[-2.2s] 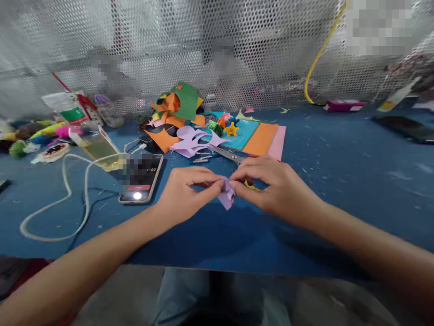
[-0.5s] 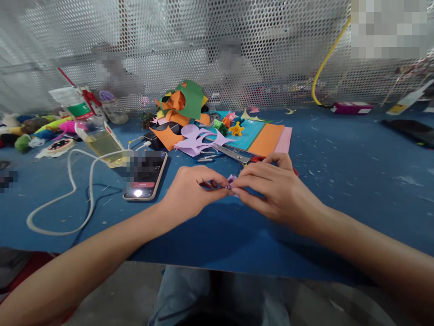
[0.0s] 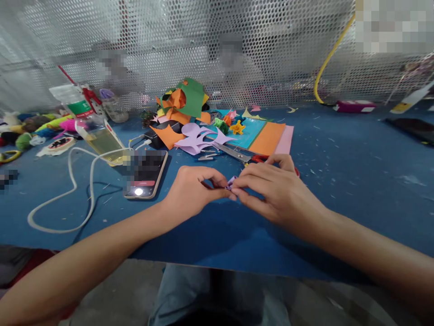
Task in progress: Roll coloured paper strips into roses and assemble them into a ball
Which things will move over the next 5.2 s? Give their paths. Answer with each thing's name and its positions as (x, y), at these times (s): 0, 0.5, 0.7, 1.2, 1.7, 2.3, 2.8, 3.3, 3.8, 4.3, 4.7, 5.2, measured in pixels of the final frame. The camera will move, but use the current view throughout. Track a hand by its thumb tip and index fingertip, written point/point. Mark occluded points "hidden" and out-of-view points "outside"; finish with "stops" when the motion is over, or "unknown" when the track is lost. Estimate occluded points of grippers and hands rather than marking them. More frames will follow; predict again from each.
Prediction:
purple paper rose: (232, 188) (231, 190) (231, 189) (234, 172) (237, 168) (234, 171) (233, 171) (236, 172) (238, 177) (235, 177) (234, 173) (233, 172)
left hand: (236, 191)/(227, 190) (232, 192)/(230, 185) (231, 193)/(229, 188) (229, 179)/(222, 176) (224, 170)/(228, 163) (225, 176)/(225, 171) (223, 173)/(224, 173) (229, 176)/(228, 173) (227, 178)/(230, 179) (224, 179)/(226, 180) (220, 173)/(221, 177) (224, 173)/(225, 179)
right hand: (235, 188)/(235, 192) (234, 187)/(230, 187) (234, 192)/(229, 194) (244, 168)/(237, 159) (244, 159)/(234, 160) (237, 170)/(233, 160) (231, 188)/(236, 165) (240, 164)/(234, 167) (238, 167)/(234, 174) (236, 170)/(233, 174) (235, 176)/(233, 156) (233, 179)/(233, 159)

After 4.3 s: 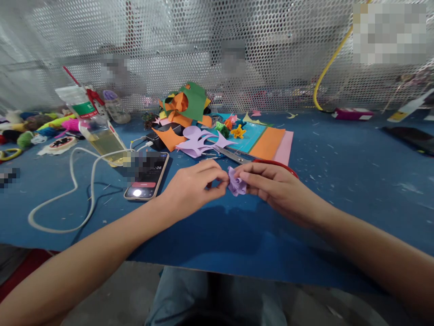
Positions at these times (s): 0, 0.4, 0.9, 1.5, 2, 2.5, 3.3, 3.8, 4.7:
purple paper rose: (237, 181) (236, 177) (235, 175) (235, 175) (240, 176) (245, 189) (228, 188) (232, 196) (231, 204)
left hand: (225, 182)/(228, 184) (221, 177)/(223, 180) (226, 176)/(227, 182) (226, 178)/(227, 183) (221, 164)/(221, 164) (235, 190)/(237, 176) (227, 184)/(236, 170) (229, 188)/(235, 180) (231, 192)/(237, 191)
right hand: (238, 173)/(234, 178) (236, 180)/(234, 160) (235, 183)/(235, 163) (237, 183)/(234, 163) (244, 170)/(237, 164) (245, 181)/(238, 176) (237, 184)/(238, 187) (236, 186)/(240, 192) (237, 191)/(238, 198)

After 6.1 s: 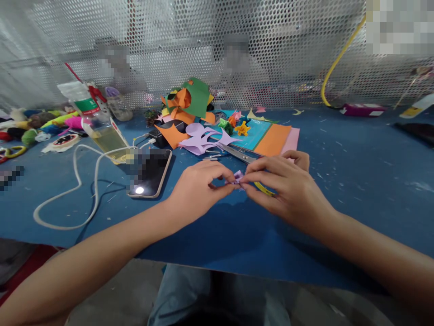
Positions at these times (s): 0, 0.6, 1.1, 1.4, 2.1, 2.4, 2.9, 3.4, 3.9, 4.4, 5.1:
purple paper rose: (239, 179) (238, 183) (239, 187) (241, 189) (239, 187) (241, 183) (242, 188) (244, 189) (243, 189) (243, 194) (241, 186)
left hand: (236, 185)/(233, 185) (244, 194)/(232, 182) (235, 187)/(240, 181) (236, 186)/(246, 174) (240, 190)/(239, 186) (238, 181)/(238, 179) (244, 193)/(237, 189) (241, 186)/(243, 174) (240, 183)/(242, 175) (240, 186)/(242, 184) (238, 184)/(240, 178)
right hand: (245, 182)/(241, 184) (255, 190)/(244, 192) (245, 186)/(246, 183) (245, 183)/(245, 187) (241, 186)/(241, 190) (246, 180)/(247, 186) (243, 184)/(245, 187) (246, 180)/(253, 186) (243, 181)/(248, 184) (244, 182)/(247, 190) (248, 180)/(247, 186)

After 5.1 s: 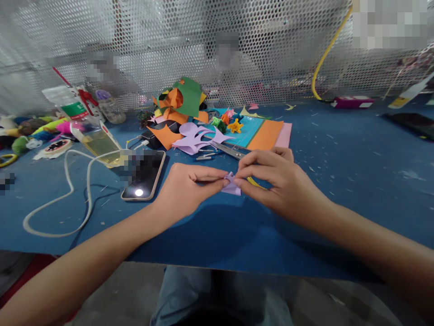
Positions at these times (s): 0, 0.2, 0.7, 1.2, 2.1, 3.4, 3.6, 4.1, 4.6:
purple paper rose: (231, 185) (233, 187) (229, 184) (231, 178) (232, 188) (233, 191) (233, 191) (230, 189) (231, 174)
left hand: (228, 182)/(231, 177) (233, 190)/(232, 182) (234, 193)/(226, 192) (228, 181)/(218, 170) (226, 187)/(231, 178) (228, 186)/(231, 173) (230, 188)/(231, 183) (233, 194)/(226, 190) (228, 178)/(219, 171)
right hand: (238, 178)/(238, 184) (234, 184)/(233, 189) (234, 186)/(233, 191) (251, 186)/(236, 193) (231, 187)/(233, 186) (233, 182)/(237, 187) (233, 185)/(234, 189) (233, 186)/(231, 190) (246, 178)/(236, 181)

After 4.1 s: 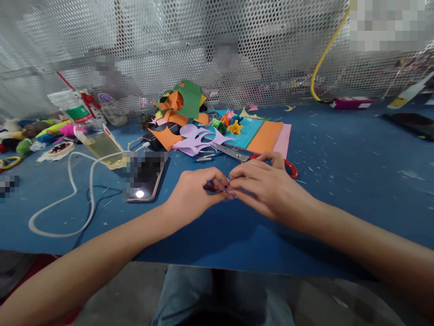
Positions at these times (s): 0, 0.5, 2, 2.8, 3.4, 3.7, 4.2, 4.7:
purple paper rose: (230, 189) (231, 174) (233, 186) (229, 177) (234, 180) (235, 188) (228, 185) (230, 192)
left hand: (233, 194)/(226, 190) (228, 179)/(219, 171) (226, 185)/(229, 187) (230, 187)/(225, 188) (231, 189)/(224, 178) (231, 192)/(228, 189) (224, 186)/(231, 182) (229, 186)/(236, 172)
right hand: (233, 186)/(231, 191) (245, 178)/(236, 181) (236, 180)/(235, 185) (237, 183)/(235, 185) (258, 185)/(242, 198) (256, 191)/(242, 205) (233, 184)/(235, 183) (237, 184)/(237, 188)

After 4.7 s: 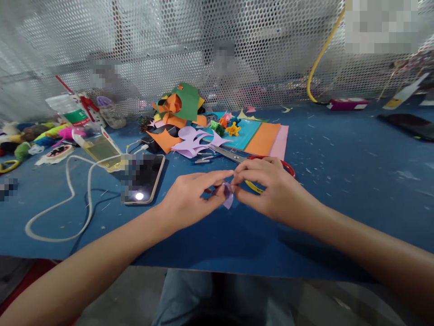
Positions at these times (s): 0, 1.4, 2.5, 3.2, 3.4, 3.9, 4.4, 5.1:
purple paper rose: (227, 195) (230, 183) (230, 181) (227, 190) (228, 194) (228, 188) (228, 201) (230, 184)
left hand: (227, 189)/(234, 175) (222, 180)/(223, 175) (225, 184)/(229, 164) (227, 193)/(221, 188) (224, 196)/(225, 208) (223, 191)/(230, 183) (229, 205)/(226, 200) (223, 191)/(227, 183)
right hand: (235, 186)/(235, 191) (234, 189)/(233, 180) (235, 179)/(234, 185) (234, 189)/(231, 197) (234, 194)/(228, 202) (235, 187)/(234, 197) (232, 195)/(231, 207) (251, 189)/(235, 198)

